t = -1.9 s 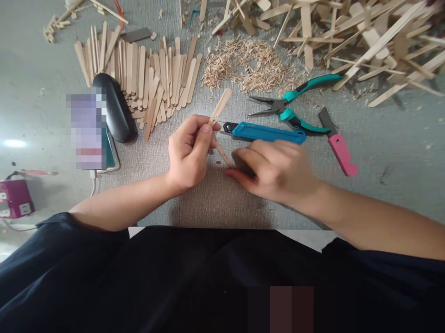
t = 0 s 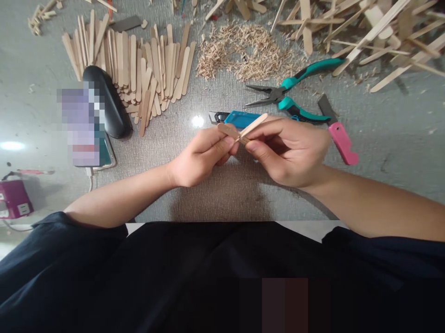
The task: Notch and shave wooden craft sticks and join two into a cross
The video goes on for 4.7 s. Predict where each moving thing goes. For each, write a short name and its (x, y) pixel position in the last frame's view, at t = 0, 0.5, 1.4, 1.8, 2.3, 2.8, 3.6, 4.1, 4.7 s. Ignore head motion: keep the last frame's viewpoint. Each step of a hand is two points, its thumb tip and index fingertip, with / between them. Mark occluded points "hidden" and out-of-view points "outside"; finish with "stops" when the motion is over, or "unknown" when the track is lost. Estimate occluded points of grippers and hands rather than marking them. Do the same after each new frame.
wooden craft stick: (241, 136) (246, 136) (251, 132) (253, 134) (241, 136) (219, 151) (181, 117) stops
wooden craft stick: (242, 140) (242, 137) (243, 133) (247, 136) (241, 139) (218, 148) (183, 116) stops
wooden craft stick: hidden hidden hidden hidden hidden hidden hidden (193, 148) (193, 157)
left hand: (255, 138)/(226, 159) (262, 141)/(229, 160) (262, 130)/(232, 158) (266, 141)/(239, 153) (236, 165)/(231, 120) (168, 96)/(168, 92) (135, 131)/(136, 133) (172, 166)/(170, 167) (179, 171)/(176, 175)
right hand: (243, 144)/(238, 144) (244, 142)/(237, 141) (243, 137)/(242, 138) (247, 136)/(243, 134) (245, 139)/(238, 135) (223, 146)/(217, 144) (208, 161)/(207, 152) (200, 162)/(188, 143) (206, 163)/(198, 156)

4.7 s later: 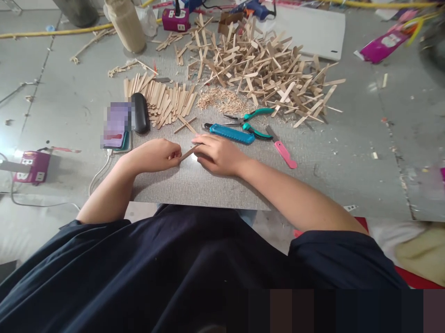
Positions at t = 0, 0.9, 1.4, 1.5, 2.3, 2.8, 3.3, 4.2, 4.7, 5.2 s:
blue utility knife: (230, 133) (225, 127) (220, 138) (220, 145) (235, 146) (231, 156) (231, 162) (231, 167) (230, 166) (229, 164)
wooden craft stick: (189, 153) (194, 161) (195, 158) (195, 157) (196, 163) (198, 169) stops
left hand: (178, 159)/(175, 165) (192, 175)/(189, 161) (187, 184)/(194, 164) (187, 184)/(196, 165) (185, 194)/(198, 172) (180, 197)/(203, 178) (179, 199)/(202, 180) (177, 203)/(201, 184) (177, 205)/(203, 182) (174, 211)/(204, 178)
right hand: (198, 158)/(193, 155) (226, 133)/(227, 127) (219, 144)/(213, 133) (216, 150)/(212, 138) (218, 152)/(211, 135) (211, 168)/(199, 153) (211, 175)/(199, 163) (211, 177)/(199, 170) (211, 176)/(199, 168) (211, 178)/(198, 165)

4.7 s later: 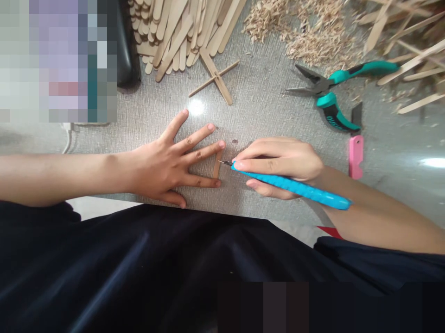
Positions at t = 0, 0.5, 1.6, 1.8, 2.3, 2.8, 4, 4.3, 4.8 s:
blue utility knife: (289, 185) (290, 185) (292, 180) (291, 180) (292, 179) (292, 178) (305, 177) (291, 198) (280, 196)
left hand: (182, 202)/(221, 180) (179, 213)/(225, 177) (180, 211)/(225, 174) (182, 212)/(227, 177) (181, 213)/(228, 177) (180, 210)/(228, 180) (173, 207)/(225, 178) stops
right hand: (243, 185)/(227, 176) (244, 193)/(227, 172) (245, 186)/(227, 169) (246, 187)/(227, 170) (246, 190)/(227, 170) (246, 186)/(226, 168) (256, 183)/(235, 168) (246, 195)/(234, 178) (239, 194)/(227, 180)

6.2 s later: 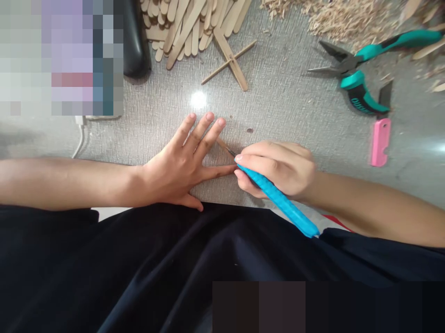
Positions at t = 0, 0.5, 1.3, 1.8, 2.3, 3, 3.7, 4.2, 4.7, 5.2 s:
blue utility knife: (275, 197) (271, 195) (275, 196) (276, 192) (280, 194) (284, 193) (287, 196) (289, 196) (291, 196) (303, 201)
left hand: (204, 199)/(240, 154) (193, 200)/(241, 165) (201, 192)/(241, 169) (205, 190)/(241, 167) (205, 188)/(233, 163) (200, 176)/(235, 164) (196, 176)/(238, 167) stops
right hand: (235, 170)/(233, 165) (233, 174)/(230, 171) (234, 173)/(231, 171) (236, 173)/(235, 171) (242, 175)/(234, 170) (244, 174)/(237, 170) (248, 177)/(240, 171) (249, 178)/(241, 170) (251, 179)/(242, 173) (256, 181)/(246, 183)

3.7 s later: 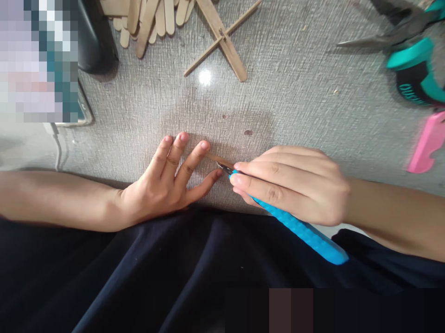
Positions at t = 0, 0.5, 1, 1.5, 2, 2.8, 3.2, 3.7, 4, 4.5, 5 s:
blue utility knife: (284, 216) (287, 217) (289, 217) (302, 227) (281, 214) (285, 216) (284, 216) (287, 217) (288, 218) (290, 219) (292, 218)
right hand: (243, 186)/(231, 184) (245, 187)/(232, 183) (247, 188)/(234, 186) (250, 194)/(238, 197) (241, 183)/(228, 183) (239, 184)/(226, 181) (241, 186)/(228, 181) (244, 185)/(232, 181) stops

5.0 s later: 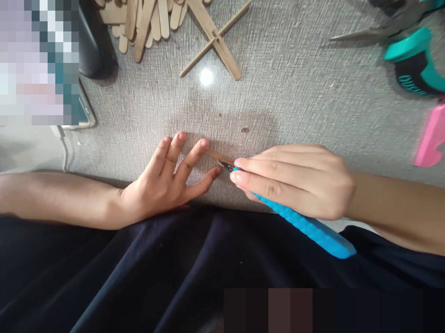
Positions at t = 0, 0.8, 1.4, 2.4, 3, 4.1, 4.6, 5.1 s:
blue utility knife: (289, 214) (284, 216) (287, 213) (296, 209) (299, 211) (290, 211) (272, 220) (274, 219)
wooden craft stick: (220, 157) (215, 159) (215, 170) (215, 169) (214, 169) (213, 173) stops
left hand: (188, 179)/(226, 173) (198, 202)/(229, 162) (189, 204)/(232, 183) (190, 204)/(232, 182) (190, 203)/(230, 184) (202, 171)/(213, 149) (202, 168)/(203, 148) (209, 180)/(212, 141)
right hand: (246, 183)/(231, 181) (236, 183)/(224, 183) (240, 188)/(226, 188) (244, 187)/(226, 188) (245, 186)/(226, 190) (229, 191)/(218, 186) (231, 198)/(223, 194) (235, 197)/(225, 196)

